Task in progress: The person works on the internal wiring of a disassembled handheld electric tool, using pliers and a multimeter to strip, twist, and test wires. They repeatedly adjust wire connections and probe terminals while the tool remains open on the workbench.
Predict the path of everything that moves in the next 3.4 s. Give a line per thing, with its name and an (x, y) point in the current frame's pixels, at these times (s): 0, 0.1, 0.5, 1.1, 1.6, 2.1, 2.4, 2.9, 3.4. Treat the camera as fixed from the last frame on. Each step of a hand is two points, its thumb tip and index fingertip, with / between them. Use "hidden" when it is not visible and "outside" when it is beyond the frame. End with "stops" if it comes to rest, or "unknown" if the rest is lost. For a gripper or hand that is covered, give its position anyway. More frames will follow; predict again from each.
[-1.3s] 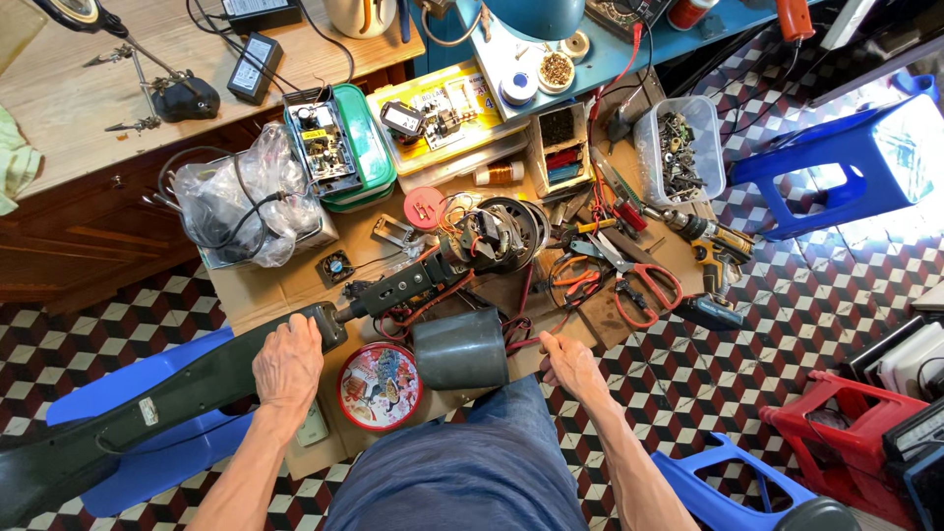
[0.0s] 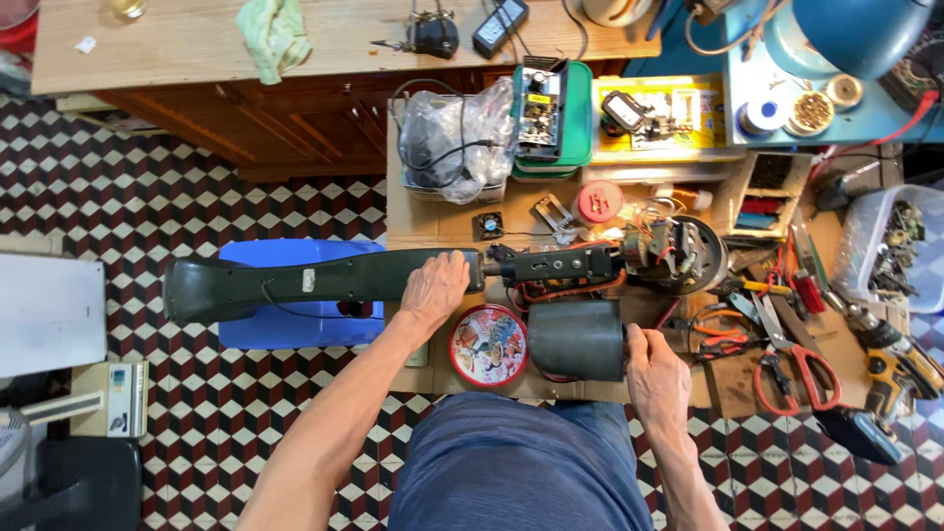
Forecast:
dark grey plastic motor cover: (577, 339) (575, 335) (587, 344) (582, 324) (596, 316) (596, 316) (596, 316) (598, 308) (551, 330)
orange-handled scissors: (789, 369) (789, 369) (789, 369) (789, 369) (793, 346) (785, 338) (761, 329) (761, 329) (772, 343)
left hand: (467, 267)/(454, 268) (467, 268)/(452, 269) (445, 284)/(441, 266) (474, 261)/(465, 256) (483, 261)/(470, 247) (532, 273)/(525, 273) (600, 318)/(583, 301) (643, 330)/(616, 287) (543, 338)/(525, 311)
right hand: (636, 332)/(632, 341) (621, 326)/(635, 330) (511, 308)/(513, 299) (618, 317)/(616, 311) (817, 361)/(806, 347) (806, 326)/(792, 345) (762, 331)/(774, 322) (739, 342)/(744, 325) (676, 339)/(671, 334)

